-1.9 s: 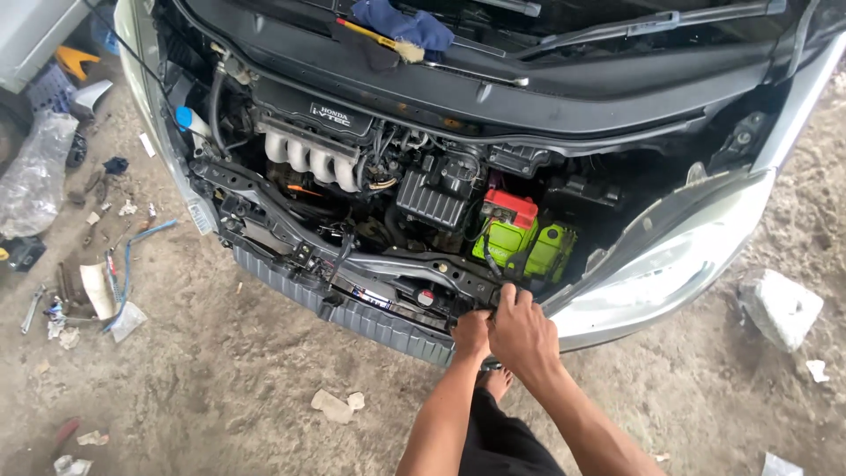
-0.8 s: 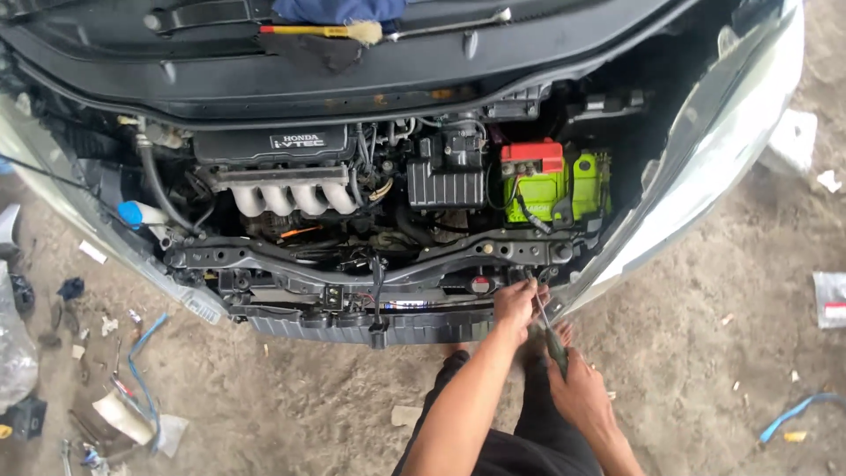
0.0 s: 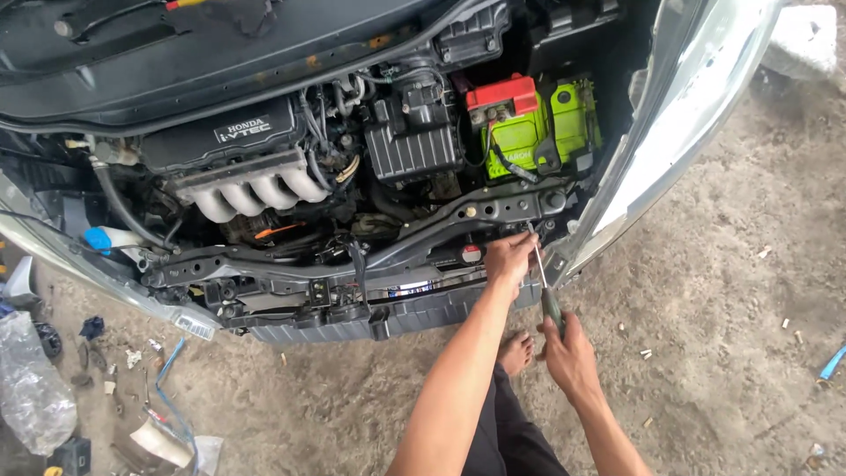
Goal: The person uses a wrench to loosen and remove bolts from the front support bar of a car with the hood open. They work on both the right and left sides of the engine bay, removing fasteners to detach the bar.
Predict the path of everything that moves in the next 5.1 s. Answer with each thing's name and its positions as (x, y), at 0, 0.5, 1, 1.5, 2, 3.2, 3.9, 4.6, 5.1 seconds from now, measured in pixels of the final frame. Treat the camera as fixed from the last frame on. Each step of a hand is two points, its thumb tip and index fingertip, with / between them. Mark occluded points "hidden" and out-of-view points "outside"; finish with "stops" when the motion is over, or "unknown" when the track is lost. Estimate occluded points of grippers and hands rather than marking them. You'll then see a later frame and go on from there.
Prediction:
green-handled screwdriver: (547, 296) (544, 292) (543, 294) (540, 292) (529, 297) stops
left hand: (537, 238)/(533, 232) (534, 237)/(533, 229) (535, 236)/(530, 230) (535, 233)/(528, 230) (520, 247)/(517, 240) stops
right hand: (548, 320)/(548, 322) (545, 318)/(544, 315) (561, 309)/(531, 316) (546, 308)/(550, 318) (536, 310)/(533, 324) (534, 307)/(524, 310) (535, 310)/(523, 321) (525, 314)/(531, 316) (539, 310)/(519, 317)

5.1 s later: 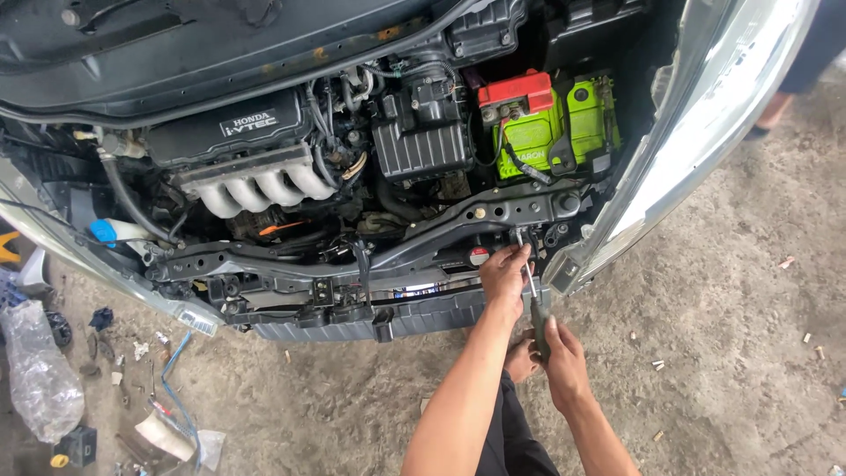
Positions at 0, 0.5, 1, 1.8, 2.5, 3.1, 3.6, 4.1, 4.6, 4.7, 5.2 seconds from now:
green-handled screwdriver: (535, 303) (535, 301) (535, 302) (536, 305) (540, 304) (537, 303) (539, 304) (534, 304) (509, 327) (499, 343) (346, 346)
left hand: (530, 247)/(525, 248) (529, 248)/(523, 246) (529, 247)/(523, 245) (527, 247)/(522, 244) (528, 247)/(522, 244) (529, 247)/(522, 244) (528, 247)/(523, 243) (529, 245)/(523, 242) (501, 265)/(501, 269) (480, 285)/(470, 281) (351, 323)/(347, 315)
right hand: (550, 320)/(528, 326) (537, 318)/(537, 318) (529, 325)/(540, 325) (533, 324)/(541, 328) (535, 322)/(543, 328) (530, 319)/(547, 318) (541, 318)/(546, 319) (553, 314)/(522, 329) (502, 341)/(514, 358) (493, 373)/(512, 357) (353, 368)/(358, 341)

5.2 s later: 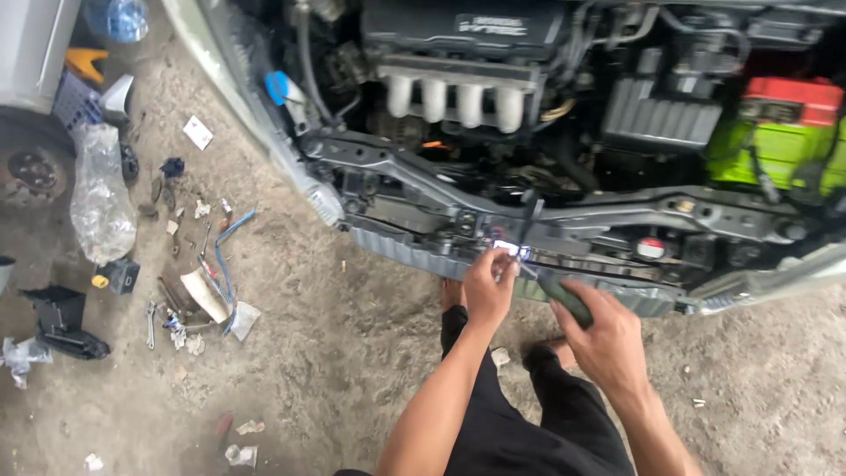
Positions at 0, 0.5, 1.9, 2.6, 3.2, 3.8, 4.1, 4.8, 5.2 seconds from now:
green-handled screwdriver: (549, 284) (461, 234) (459, 205) hidden hidden (447, 206) (448, 202) (445, 204) hidden
left hand: (515, 263)/(510, 254) (465, 225)/(459, 213) (465, 219)/(463, 210) (465, 221)/(468, 213) stops
right hand: (556, 307)/(562, 284) (460, 251)/(470, 231) (442, 207)/(465, 208) (433, 201)/(458, 206) (437, 208)/(462, 198) (438, 216)/(461, 197) (438, 200)/(465, 191) (435, 196)/(465, 194) (431, 204)/(458, 194)

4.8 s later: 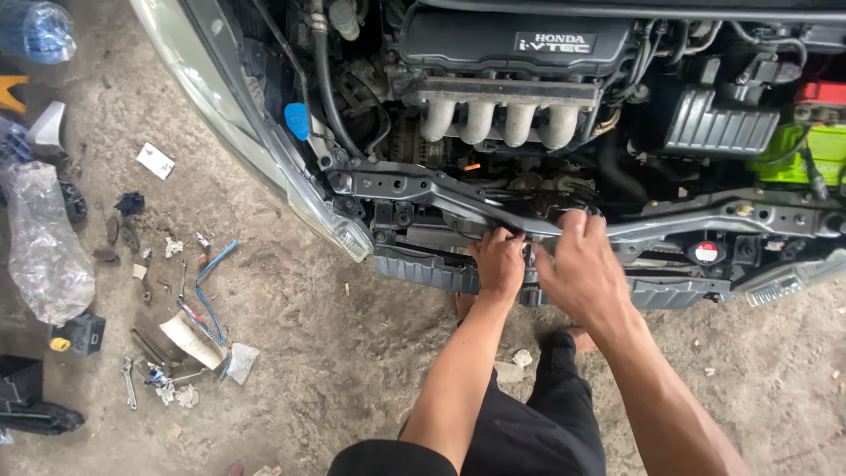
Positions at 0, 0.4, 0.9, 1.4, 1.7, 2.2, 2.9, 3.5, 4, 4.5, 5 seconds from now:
green-handled screwdriver: (547, 245) hidden hidden hidden hidden hidden (397, 274) (386, 267) stops
left hand: (520, 242)/(522, 237) (520, 243)/(521, 240) (525, 244)/(522, 239) (526, 248)/(521, 236) (525, 248)/(523, 233) (518, 262)/(518, 240) (399, 216)/(409, 217) (401, 210)/(404, 212) stops
right hand: (539, 238)/(565, 231) (533, 246)/(557, 231) (536, 243)/(563, 227) (544, 272)/(581, 243) (540, 267)/(576, 269) (527, 271)/(546, 286) (391, 296)/(403, 292) (380, 283)/(389, 284) (375, 283)/(382, 284) (382, 279)/(382, 286) (370, 285)/(395, 285)

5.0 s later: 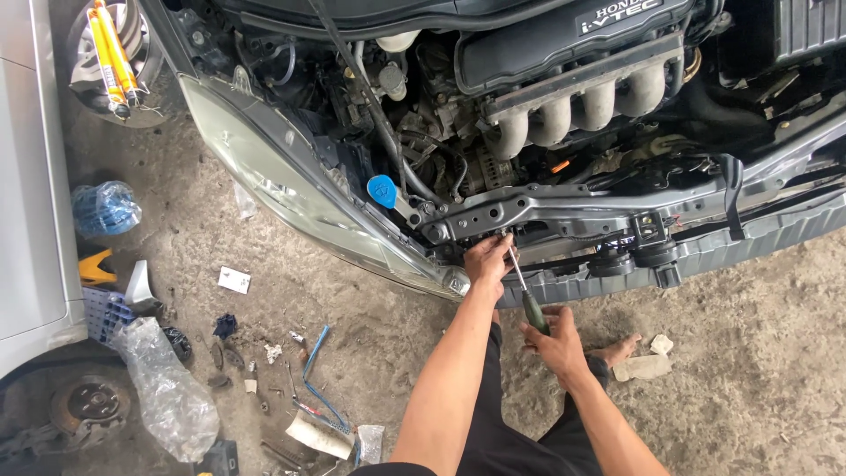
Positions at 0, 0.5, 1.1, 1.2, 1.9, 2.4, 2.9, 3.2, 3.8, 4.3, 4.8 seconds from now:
green-handled screwdriver: (527, 299) (521, 297) (519, 299) (515, 301) (502, 301) (501, 300) (499, 300) (499, 299) (492, 303) stops
left hand: (512, 234)/(506, 236) (513, 234)/(504, 236) (513, 246)/(513, 244) (507, 250)/(506, 248) (491, 249)/(487, 247) (490, 248)/(485, 247) (489, 253)/(485, 249) (488, 255)/(483, 249) (479, 255)/(474, 255) stops
right hand: (522, 319)/(541, 312) (515, 316)/(532, 315) (528, 316)/(517, 321) (525, 318)/(515, 325) (497, 319)/(513, 325) (506, 316)/(509, 326) (510, 309)/(494, 319) (496, 315)/(508, 319) (501, 316)/(491, 331) (501, 318)/(500, 324) (492, 322)/(490, 332)

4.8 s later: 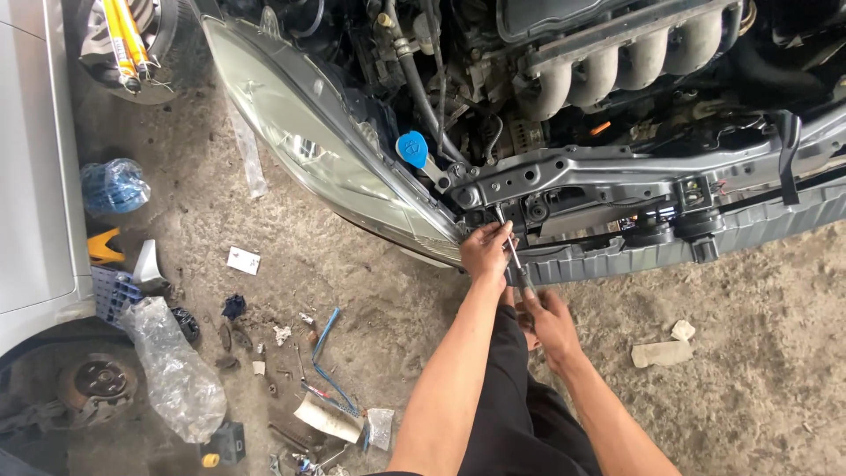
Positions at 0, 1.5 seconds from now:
green-handled screwdriver: (521, 274) (487, 248)
left hand: (511, 221)/(500, 223) (479, 238)/(477, 218)
right hand: (526, 289)/(523, 301) (490, 268)/(499, 241)

